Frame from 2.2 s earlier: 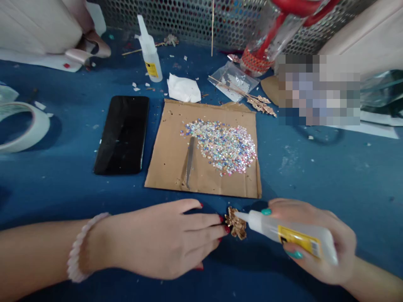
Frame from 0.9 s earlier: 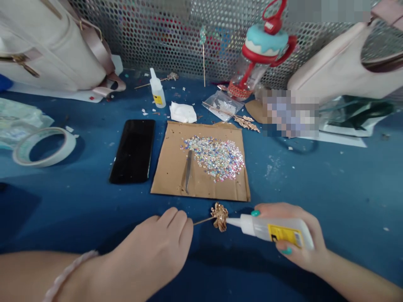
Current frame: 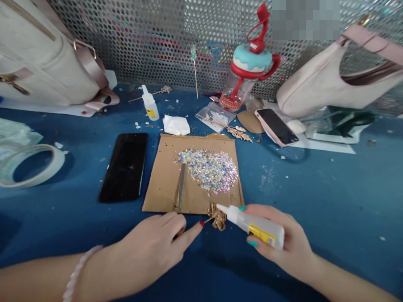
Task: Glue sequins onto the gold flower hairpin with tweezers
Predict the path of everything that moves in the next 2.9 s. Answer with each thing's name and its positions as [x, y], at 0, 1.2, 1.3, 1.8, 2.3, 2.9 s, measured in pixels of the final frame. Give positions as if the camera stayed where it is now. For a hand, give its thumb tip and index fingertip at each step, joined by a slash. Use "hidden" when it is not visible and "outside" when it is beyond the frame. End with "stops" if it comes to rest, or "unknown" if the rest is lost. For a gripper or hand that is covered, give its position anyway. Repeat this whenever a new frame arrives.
glue bottle with yellow label: [255, 226] [260, 219] [260, 219] [261, 220] [263, 222] [264, 223]
right hand: [245, 233]/[241, 213] [248, 222]/[245, 207] [249, 222]/[245, 208] [251, 224]/[247, 210] [253, 228]/[248, 214] [256, 227]/[250, 212]

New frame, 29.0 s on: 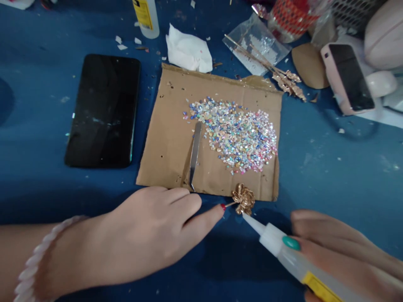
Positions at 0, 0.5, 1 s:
glue bottle with yellow label: [303, 270] [310, 270] [362, 270]
right hand: [290, 268]/[304, 244] [293, 267]/[314, 238] [330, 263]/[326, 226]

